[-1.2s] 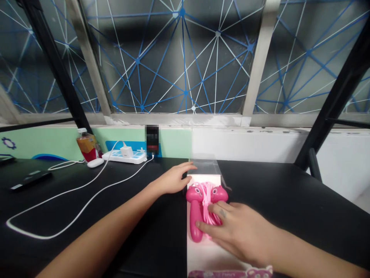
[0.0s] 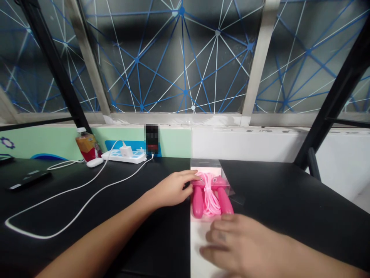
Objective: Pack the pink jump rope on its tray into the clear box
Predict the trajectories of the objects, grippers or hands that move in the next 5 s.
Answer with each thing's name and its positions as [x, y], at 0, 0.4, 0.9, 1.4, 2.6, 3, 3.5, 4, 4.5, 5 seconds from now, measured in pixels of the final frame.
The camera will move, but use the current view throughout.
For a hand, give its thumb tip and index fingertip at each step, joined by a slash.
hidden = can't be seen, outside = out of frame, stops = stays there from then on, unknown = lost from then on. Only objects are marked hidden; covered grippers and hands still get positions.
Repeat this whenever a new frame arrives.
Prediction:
pink jump rope: [210, 195] [209, 188] [208, 182] [206, 181] [207, 178] [206, 178] [206, 178] [205, 178] [205, 178] [207, 180]
pink and white cardboard tray: [208, 225] [207, 213] [208, 196] [208, 193] [208, 188] [208, 188] [207, 187] [206, 188] [205, 188] [208, 190]
clear plastic box: [208, 175] [209, 178] [208, 179] [206, 181] [207, 182] stops
left hand: [191, 186]/[203, 181] [191, 189]/[205, 184] [195, 190]/[202, 187] [196, 213]/[204, 186] [192, 195]/[198, 186] [189, 195]/[199, 187] [190, 194]/[198, 188] [190, 194]/[197, 189] [190, 195]/[197, 191] [198, 202]/[199, 193]
right hand: [214, 269]/[201, 246] [215, 273]/[203, 240] [226, 223]/[214, 213] [221, 198]/[215, 181] [227, 198]/[220, 186] [234, 200]/[219, 184] [228, 198]/[221, 186] [224, 207]/[217, 204] [222, 209]/[221, 206] [225, 199]/[217, 192]

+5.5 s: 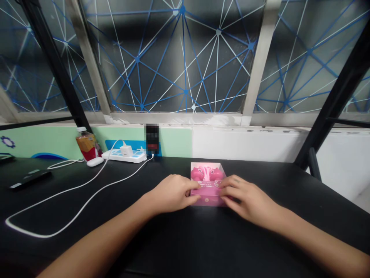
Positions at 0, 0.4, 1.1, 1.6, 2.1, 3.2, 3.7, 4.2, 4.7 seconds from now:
left hand: [199, 198]/[197, 195] [197, 197]/[200, 193] [194, 196]/[197, 193] [195, 198]/[199, 192] [195, 197]/[199, 193] [194, 194]/[200, 187] [193, 194]/[200, 186] [188, 193]/[200, 186] [191, 194]/[202, 184]
right hand: [225, 198]/[219, 200] [225, 197]/[220, 199] [223, 198]/[216, 200] [227, 201]/[219, 203] [227, 199]/[218, 201] [226, 197]/[215, 195] [230, 199]/[215, 195] [232, 199]/[216, 194] [227, 195]/[217, 189]

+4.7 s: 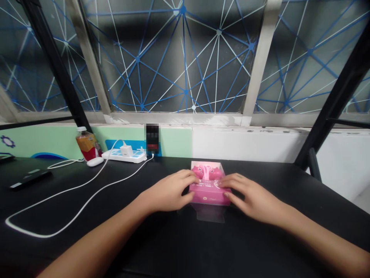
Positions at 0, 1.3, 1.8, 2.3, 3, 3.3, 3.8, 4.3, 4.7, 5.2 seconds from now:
pink jump rope: [208, 178] [207, 182] [207, 182] [207, 205] [210, 206] stops
pink and white cardboard tray: [209, 188] [209, 197] [208, 207] [207, 235] [212, 237] stops
clear plastic box: [208, 182] [208, 180] [207, 174] [205, 166] stops
left hand: [192, 194]/[203, 184] [197, 192]/[202, 186] [195, 181]/[200, 178] [192, 171]/[195, 164] [198, 195]/[196, 189] [197, 197]/[195, 189] stops
right hand: [228, 195]/[218, 189] [230, 220]/[215, 194] [227, 250]/[219, 256] [235, 268]/[230, 269] [223, 196]/[219, 189] [223, 196]/[215, 186] [226, 196]/[217, 186] [224, 197]/[216, 190] [223, 197]/[215, 189] [225, 194]/[218, 191]

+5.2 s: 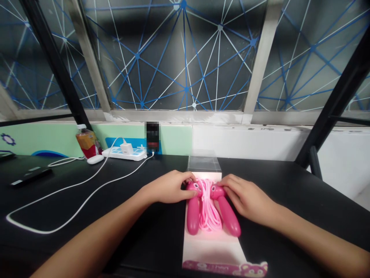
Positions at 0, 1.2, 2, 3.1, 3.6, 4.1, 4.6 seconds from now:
pink jump rope: [209, 205] [207, 200] [205, 198] [208, 179] [207, 175] [207, 173] [207, 172]
pink and white cardboard tray: [211, 233] [208, 229] [208, 228] [207, 203] [210, 188] [208, 183] [208, 182]
clear plastic box: [204, 164] [204, 164] [203, 165] [208, 174] stops
left hand: [198, 194]/[197, 186] [198, 185]/[198, 179] [187, 177]/[195, 173] [190, 185]/[201, 183] [197, 181]/[201, 181] [196, 196]/[204, 179] [192, 190]/[200, 176]
right hand: [226, 190]/[219, 187] [216, 223]/[198, 213] [213, 221]/[198, 212] [212, 252]/[205, 225] [225, 199]/[220, 190] [224, 190]/[220, 174] [228, 193]/[222, 180]

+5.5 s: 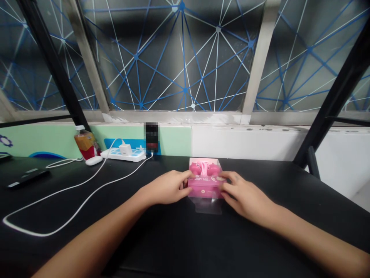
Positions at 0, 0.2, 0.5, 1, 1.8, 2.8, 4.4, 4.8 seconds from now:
pink and white cardboard tray: [205, 182] [205, 183] [205, 182] [207, 185] [208, 185] [207, 185] [209, 188] [206, 198]
left hand: [192, 190]/[197, 183] [192, 190]/[197, 183] [191, 190]/[197, 183] [197, 195]/[194, 186] [197, 191]/[199, 187] [194, 192]/[198, 191] [197, 187]/[199, 182] [194, 187]/[196, 181]
right hand: [226, 193]/[221, 193] [224, 201]/[219, 199] [222, 210]/[220, 198] [224, 194]/[218, 192] [226, 195]/[219, 196] [229, 196]/[219, 195] [229, 198]/[219, 184] [223, 224]/[209, 217]

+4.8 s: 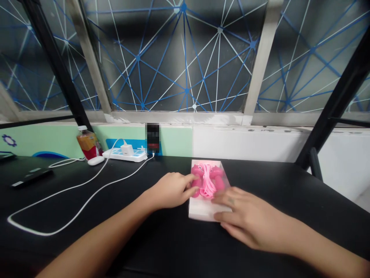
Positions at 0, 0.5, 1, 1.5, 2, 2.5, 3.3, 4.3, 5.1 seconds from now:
pink jump rope: [208, 181] [208, 194] [210, 203] [212, 213] [212, 212] [212, 214] [210, 213] [211, 202] [208, 209]
pink and white cardboard tray: [208, 199] [207, 224] [210, 234] [214, 246] [214, 246] [214, 246] [214, 246] [214, 231] [212, 241]
clear plastic box: [209, 179] [206, 173] [207, 168] stops
left hand: [197, 189]/[198, 182] [195, 177]/[194, 173] [194, 171]/[195, 162] [200, 202]/[198, 194] [198, 200]/[195, 192] [198, 201]/[196, 192] [195, 202]/[197, 191] [199, 188]/[198, 182] [192, 176]/[195, 167]
right hand: [226, 226]/[212, 219] [232, 270]/outside unknown

